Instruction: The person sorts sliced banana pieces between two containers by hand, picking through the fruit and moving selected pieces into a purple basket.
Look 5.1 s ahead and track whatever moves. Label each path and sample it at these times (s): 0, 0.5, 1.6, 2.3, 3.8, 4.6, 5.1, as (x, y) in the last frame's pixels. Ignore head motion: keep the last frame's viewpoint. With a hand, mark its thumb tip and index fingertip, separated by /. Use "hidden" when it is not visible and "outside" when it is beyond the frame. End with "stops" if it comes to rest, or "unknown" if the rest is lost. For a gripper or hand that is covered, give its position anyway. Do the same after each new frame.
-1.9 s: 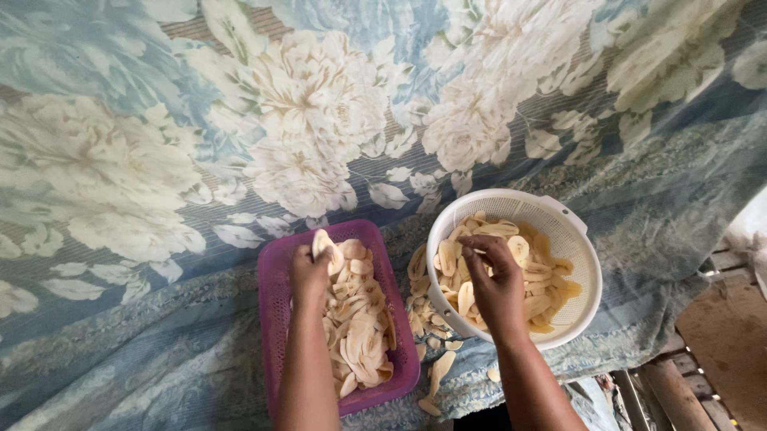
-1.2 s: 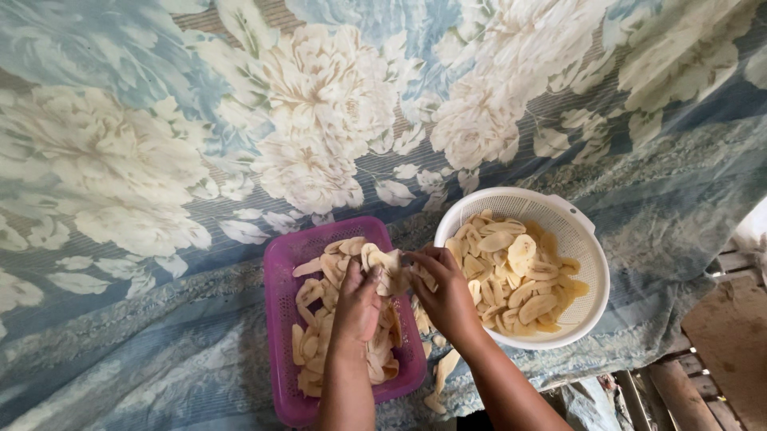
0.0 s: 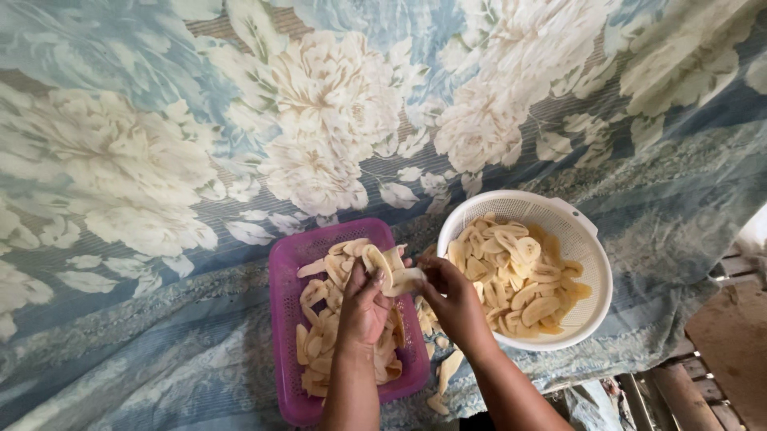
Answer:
bunch of banana slices: (383, 267) (384, 262) (411, 274) hidden hidden hidden hidden
bunch of banana slices: hidden hidden hidden hidden (345, 278) (370, 252) (445, 258)
long banana slice: (409, 279) (521, 253) hidden hidden hidden hidden hidden
left hand: (381, 272)/(382, 247) (381, 273)/(380, 248) (413, 270)/(419, 266) (336, 265)/(322, 261) (353, 281)/(350, 264) (371, 254)/(370, 251) (439, 263)/(437, 254)
right hand: (416, 281)/(421, 258) (504, 246)/(505, 231) (510, 240)/(509, 230) (529, 242)/(526, 232) (402, 277)/(394, 276) (445, 249)/(441, 234) (452, 251)/(452, 231)

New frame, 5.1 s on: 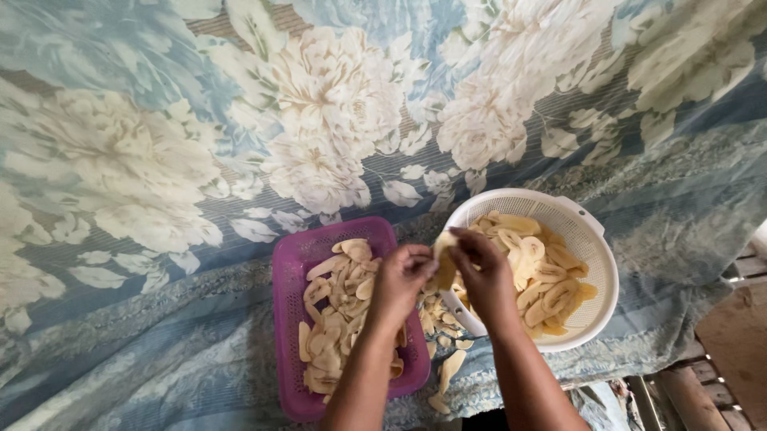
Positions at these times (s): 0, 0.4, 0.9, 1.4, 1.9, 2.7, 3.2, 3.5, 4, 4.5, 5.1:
bunch of banana slices: hidden hidden (358, 245) (359, 246) (391, 246) (428, 253) (399, 239) (447, 240) hidden hidden hidden
left hand: (439, 263)/(437, 254) (344, 245)/(325, 240) (358, 246)/(336, 243) (363, 247)/(360, 244) (378, 256)/(388, 249) (422, 250)/(422, 240) (394, 243)/(393, 226) (449, 247)/(450, 236) (346, 245)/(338, 236) (361, 264)/(348, 256) (352, 257)/(345, 249)
right hand: (452, 252)/(452, 231) (505, 238)/(505, 225) (490, 239)/(486, 227) (440, 260)/(433, 248) (403, 270)/(404, 249) (437, 271)/(437, 260) (520, 215)/(516, 210) (491, 225)/(490, 208) (569, 204)/(564, 199) (514, 229)/(510, 224) (427, 260)/(425, 256)

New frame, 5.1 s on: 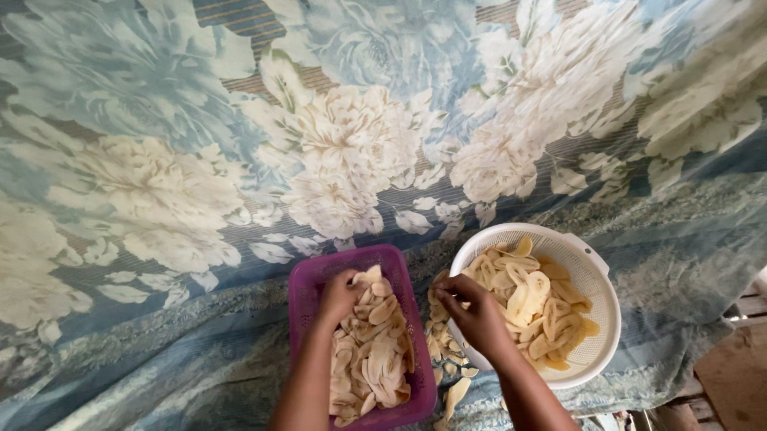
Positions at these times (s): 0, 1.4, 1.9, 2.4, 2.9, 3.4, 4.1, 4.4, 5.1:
bunch of banana slices: (368, 279) (362, 285) (355, 284) (379, 290) (378, 285) (365, 281) (385, 265) (411, 274) (422, 292)
left hand: (366, 283)/(359, 274) (367, 292)/(341, 275) (356, 283)/(350, 270) (372, 287)/(375, 283) (363, 286)/(374, 275) (354, 281)/(358, 263) (381, 267)/(388, 249) (400, 274)/(412, 263) (408, 289)/(420, 279)
right hand: (438, 295)/(436, 290) (390, 297)/(387, 289) (488, 258)/(482, 251) (426, 281)/(422, 275) (400, 301)/(407, 277) (481, 262)/(478, 251) (470, 268)/(466, 255) (476, 270)/(473, 250) (437, 288)/(434, 267)

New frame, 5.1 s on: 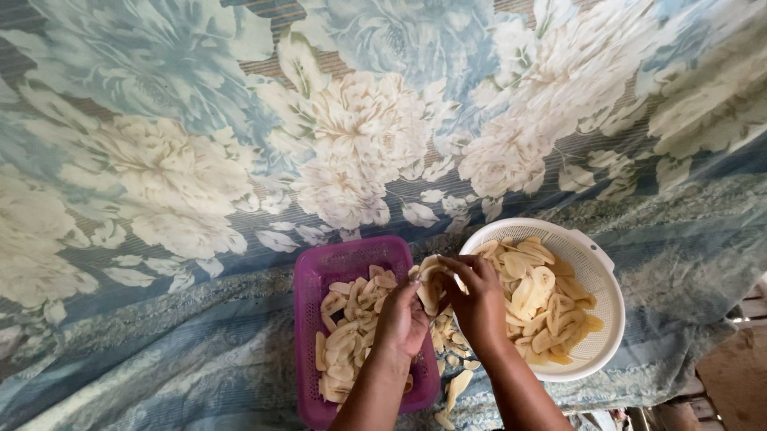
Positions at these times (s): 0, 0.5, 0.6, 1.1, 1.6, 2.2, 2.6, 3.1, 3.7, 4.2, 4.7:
bunch of banana slices: (429, 283) (425, 283) (425, 285) (423, 285) (416, 286) (424, 283) (441, 283) (447, 292) (450, 293) (460, 293) hidden
left hand: (415, 279)/(427, 270) (411, 280)/(425, 270) (411, 281)/(425, 271) (410, 279)/(424, 275) (410, 279)/(421, 271) (428, 281)/(430, 283) (442, 292)/(446, 282) (445, 302)/(455, 295) (447, 294)/(440, 277) (450, 288)/(447, 277) (336, 294)/(336, 277)
right hand: (444, 279)/(442, 258) (440, 287)/(432, 261) (439, 287)/(431, 262) (439, 294)/(440, 281) (513, 261)/(509, 245) (479, 263)/(474, 255) (442, 285)/(444, 268) (453, 282)/(450, 272) (531, 261)/(532, 254) (472, 286)/(470, 270) (539, 263)/(534, 255)

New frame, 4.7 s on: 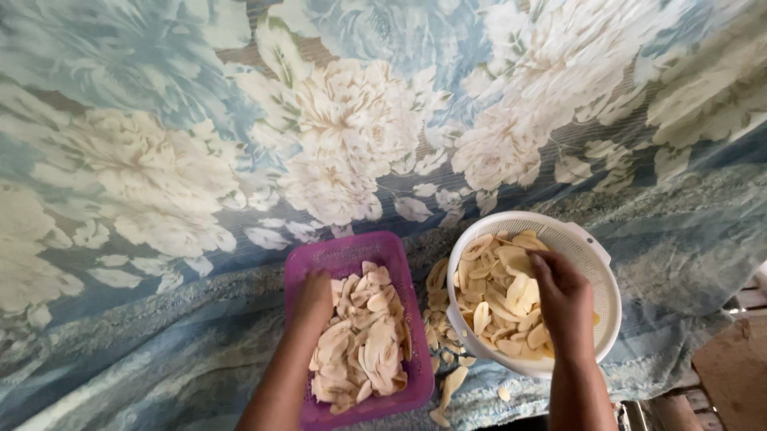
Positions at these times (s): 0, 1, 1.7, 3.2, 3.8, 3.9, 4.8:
bunch of banana slices: hidden hidden hidden (425, 284) (455, 276) (456, 273) (454, 289)
left hand: (331, 291)/(331, 274) (405, 308)/(408, 281) (388, 339)/(365, 324) (407, 289)/(410, 287) (450, 277)/(452, 269) (455, 271)/(457, 264) (443, 282)/(446, 273)
right hand: (534, 258)/(530, 249) (414, 311)/(408, 291) (525, 261)/(520, 242) (448, 291)/(443, 278) (525, 258)/(522, 242) (536, 257)/(533, 236) (471, 275)/(464, 264)

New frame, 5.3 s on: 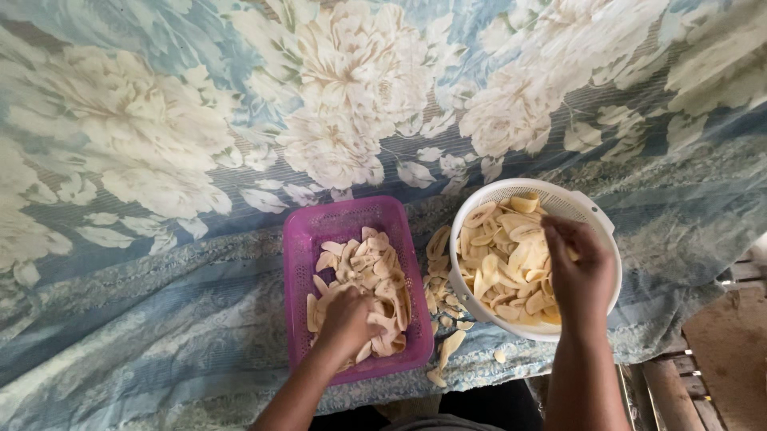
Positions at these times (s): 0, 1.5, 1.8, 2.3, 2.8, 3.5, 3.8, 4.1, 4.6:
bunch of banana slices: hidden (395, 265) (416, 275) (414, 262) hidden hidden hidden hidden hidden
bunch of banana slices: hidden hidden hidden hidden hidden (340, 288) (339, 288) (343, 287) (374, 280)
left hand: (385, 336)/(369, 316) (388, 270)/(393, 255) (416, 274)/(424, 261) (405, 264)/(409, 252) (353, 281)/(344, 264) (346, 298)/(328, 279) (347, 303)/(331, 279) (339, 293)/(334, 271) (356, 279)/(361, 257)
right hand: (546, 231)/(548, 222) (512, 253)/(507, 232) (440, 278)/(435, 257) (497, 245)/(495, 227) (515, 234)/(515, 220) (492, 247)/(492, 232) (481, 250)/(480, 235) (449, 263)/(445, 254) (388, 304)/(380, 278)

